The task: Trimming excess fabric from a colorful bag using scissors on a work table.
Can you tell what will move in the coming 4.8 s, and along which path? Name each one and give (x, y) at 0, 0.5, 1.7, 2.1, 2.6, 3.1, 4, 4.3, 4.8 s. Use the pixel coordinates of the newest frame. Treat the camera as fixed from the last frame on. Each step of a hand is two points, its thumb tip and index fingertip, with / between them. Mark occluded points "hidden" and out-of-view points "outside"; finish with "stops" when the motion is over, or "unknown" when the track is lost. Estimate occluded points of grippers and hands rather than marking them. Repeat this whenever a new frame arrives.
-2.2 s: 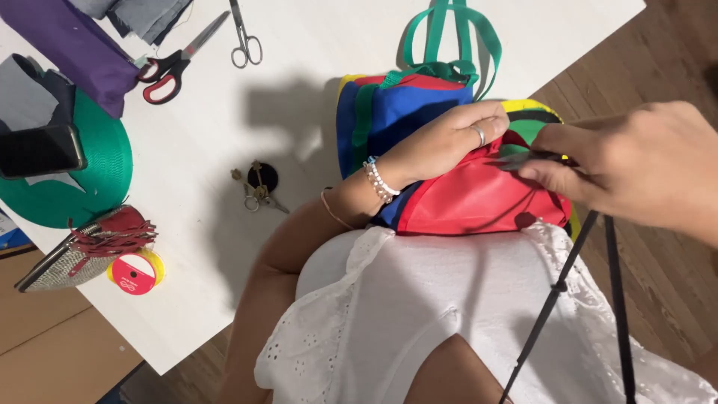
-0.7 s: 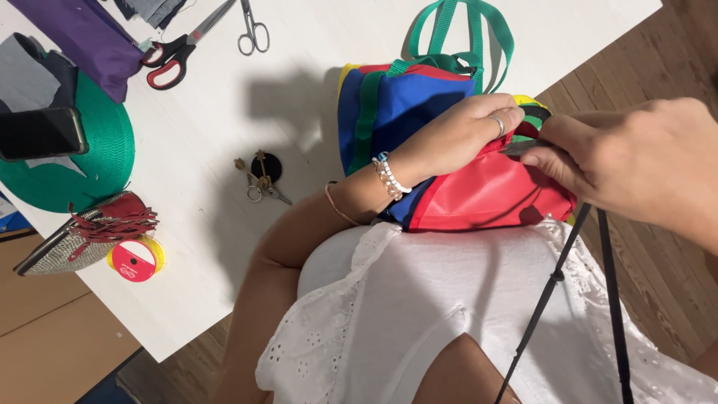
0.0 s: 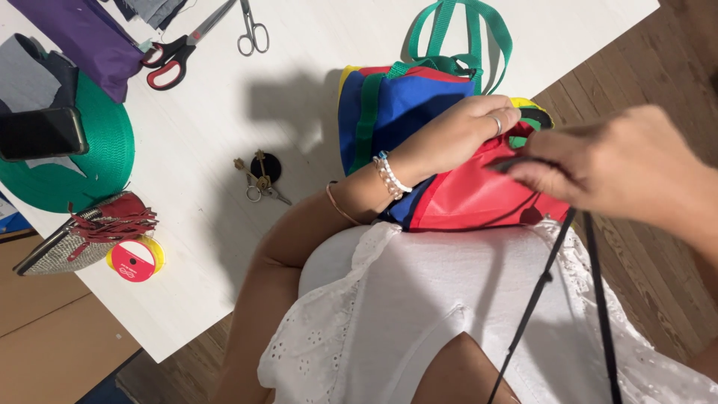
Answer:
multicolored fabric bag: (449, 151) (443, 142) (450, 146) (457, 154) (455, 154) (454, 158) (460, 159) stops
thread snips on black cord: (523, 166) (537, 150) (548, 109) (539, 165) (557, 181) (534, 167) (538, 159) (540, 169) (540, 169)
left hand: (515, 112)/(504, 135) (480, 160)/(496, 146) (494, 140)/(475, 144) (485, 141)/(481, 151) (493, 152)/(463, 141) (490, 136)/(475, 154) (521, 141)/(493, 157) (524, 148)/(500, 165) (530, 149)/(506, 167)
right hand: (514, 177)/(538, 160) (531, 139)/(501, 143) (520, 119)/(523, 108) (544, 175)/(572, 158) (558, 192)/(577, 172) (539, 176)/(571, 161) (531, 171)/(586, 171) (538, 178)/(580, 166) (539, 176)/(592, 169)

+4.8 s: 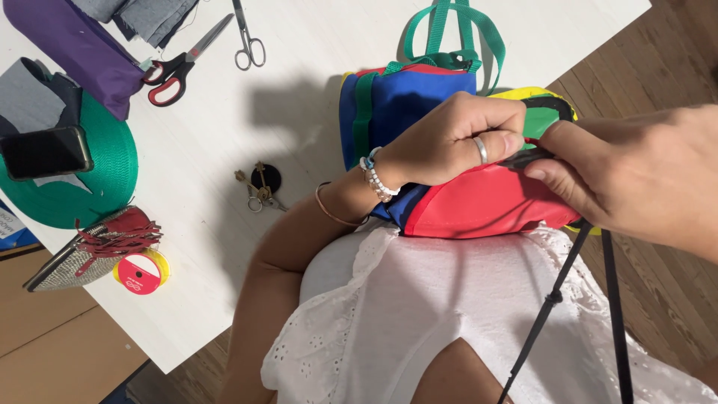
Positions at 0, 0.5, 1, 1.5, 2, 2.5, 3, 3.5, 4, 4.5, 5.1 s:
multicolored fabric bag: (451, 151) (454, 152) (456, 153) (454, 147) (442, 138) (397, 114) (394, 108) (407, 114) (428, 115) (428, 116) (433, 128)
thread snips on black cord: (531, 158) (531, 166) (532, 162) (551, 150) (542, 127) (494, 74) (479, 82) (552, 54) (507, 89) (504, 85) (523, 111)
left hand: (517, 137)/(494, 156) (517, 144)/(495, 160) (526, 138)/(498, 151) (502, 131)/(479, 148) (446, 147)/(447, 130) (379, 77)/(386, 85) (448, 99)/(391, 100) (428, 100)/(426, 114) (452, 88)/(470, 102) (462, 91)/(477, 106) (508, 94)/(452, 98)
right hand: (530, 165)/(581, 156) (533, 178)/(561, 155) (532, 171)/(576, 154) (551, 168)/(558, 141) (512, 122)/(504, 119) (467, 70)/(467, 70) (455, 77)/(443, 73) (516, 50)/(515, 41) (507, 104)/(531, 86) (507, 98)/(524, 76) (516, 119)/(539, 111)

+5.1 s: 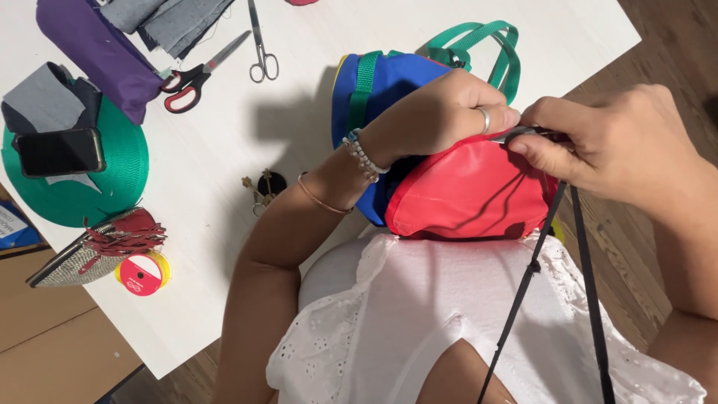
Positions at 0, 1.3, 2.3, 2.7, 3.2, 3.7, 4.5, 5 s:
multicolored fabric bag: (443, 146) (450, 146) (536, 104) (506, 97) (459, 46) (447, 34) (432, 68) (451, 58)
thread snips on black cord: (527, 134) (529, 140) (622, 33) (674, 19) (686, 213) (555, 57) outside outside
left hand: (514, 117)/(461, 118) (516, 116)/(498, 144) (566, 59)/(543, 54) (490, 8)/(480, 27) outside (348, 52)/(349, 66) (374, 59)/(407, 20) (420, 36)/(418, 35)
right hand: (521, 140)/(542, 134) (532, 151)/(551, 134) (570, 48)/(576, 52) (639, 37)/(680, 15) (662, 197)/(656, 183) (522, 53)/(523, 62) (521, 1)/outside outside

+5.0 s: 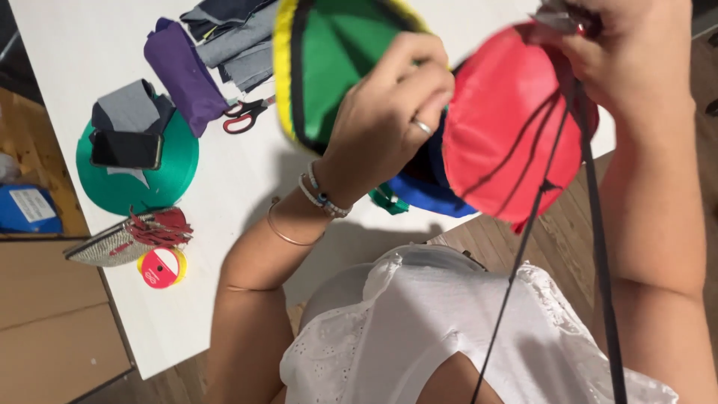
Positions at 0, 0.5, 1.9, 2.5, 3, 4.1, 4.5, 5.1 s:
multicolored fabric bag: (466, 118) (443, 115) (450, 121) (463, 101) (466, 104) (432, 106) (424, 104) (437, 117)
thread snips on black cord: (570, 20) (481, 105) (490, 116) (500, 95) (547, 83) (496, 203) (528, 124) (534, 104)
left hand: (443, 95)/(441, 95) (435, 74)/(437, 88) (462, 97)/(459, 93) (477, 80)/(471, 81) (464, 63)/(466, 66) (422, 48)/(419, 63) (459, 71)/(457, 84) (482, 129)/(451, 99)
right hand: (529, 24)/(557, 37) (488, 113)/(499, 108) (501, 124)/(524, 130) (508, 101)/(541, 112) (533, 106)/(541, 87) (477, 207)/(485, 227) (496, 120)/(500, 83) (529, 107)/(503, 96)

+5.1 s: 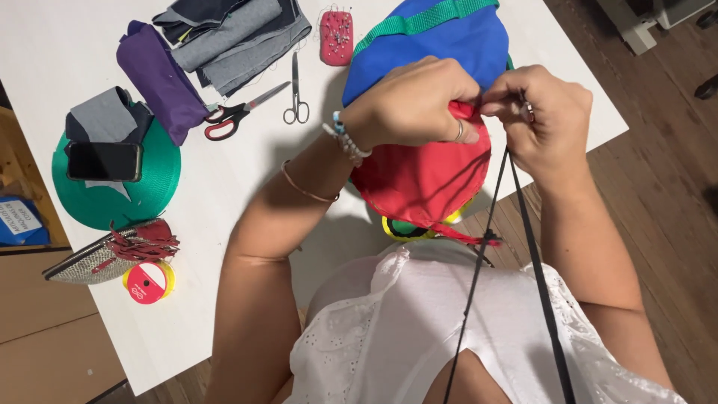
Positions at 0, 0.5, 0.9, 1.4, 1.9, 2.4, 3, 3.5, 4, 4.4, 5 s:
multicolored fabric bag: (424, 123) (439, 121) (432, 118) (429, 118) (428, 116) (434, 117) (435, 118) (434, 119) (444, 119) (409, 133) (424, 113)
thread snips on black cord: (525, 108) (547, 80) (520, 116) (511, 109) (508, 112) (515, 113) (511, 116) (507, 118) (525, 129) (469, 165) (525, 143)
left hand: (472, 135)/(439, 105) (505, 112)/(473, 105) (499, 81)/(464, 83) (507, 73)/(469, 78) (510, 77)/(480, 79) (512, 71)/(482, 81) (516, 77)/(488, 85) (517, 86)/(492, 88) (474, 69)/(475, 54) (416, 78)/(420, 68) (449, 102)/(466, 102)
right hand: (520, 110)/(493, 101) (499, 85)/(506, 82) (516, 128)/(535, 112) (507, 118)/(549, 122) (502, 117)/(545, 125) (511, 119)/(558, 123) (511, 121)/(557, 126) (504, 123)/(547, 124) (494, 124)/(504, 131) (447, 164)/(441, 191) (490, 126)/(500, 138)

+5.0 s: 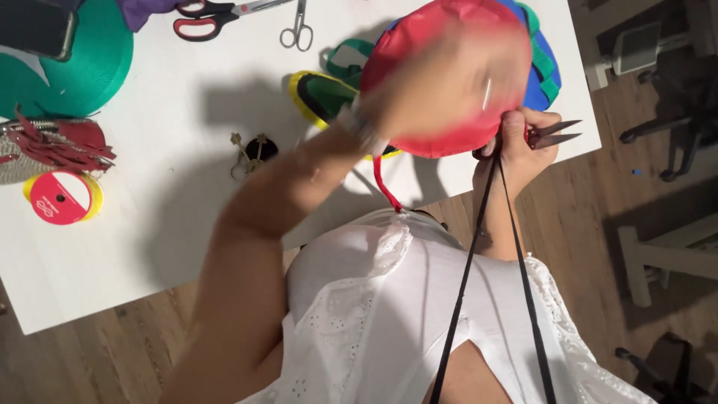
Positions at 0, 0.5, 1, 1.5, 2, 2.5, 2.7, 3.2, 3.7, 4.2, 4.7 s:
multicolored fabric bag: (449, 79) (444, 55) (446, 43) (455, 48) (434, 47) (433, 55) (432, 53) (431, 56) (430, 53) (419, 50) (437, 55)
thread snips on black cord: (541, 136) (526, 130) (517, 116) (533, 98) (510, 104) (486, 111) (483, 111) (535, 115) (528, 110) (527, 91) (536, 96)
left hand: (490, 71)/(507, 76) (463, 136)/(461, 110) (461, 102)/(460, 98) (454, 94)/(455, 90) (459, 95)/(468, 75) (484, 107)/(486, 77) (485, 111)/(487, 80) (465, 116)/(473, 112) (464, 109)/(466, 113) (450, 100)/(459, 96) (457, 92)/(470, 101)
right hand: (512, 110)/(518, 125) (479, 114)/(495, 119) (481, 107)/(488, 105) (490, 83)/(499, 87) (496, 130)/(473, 129) (498, 116)/(475, 132) (496, 114)/(471, 130) (500, 98)/(506, 96) (500, 94)/(500, 101) (509, 79)/(501, 84) (519, 86)/(512, 88)

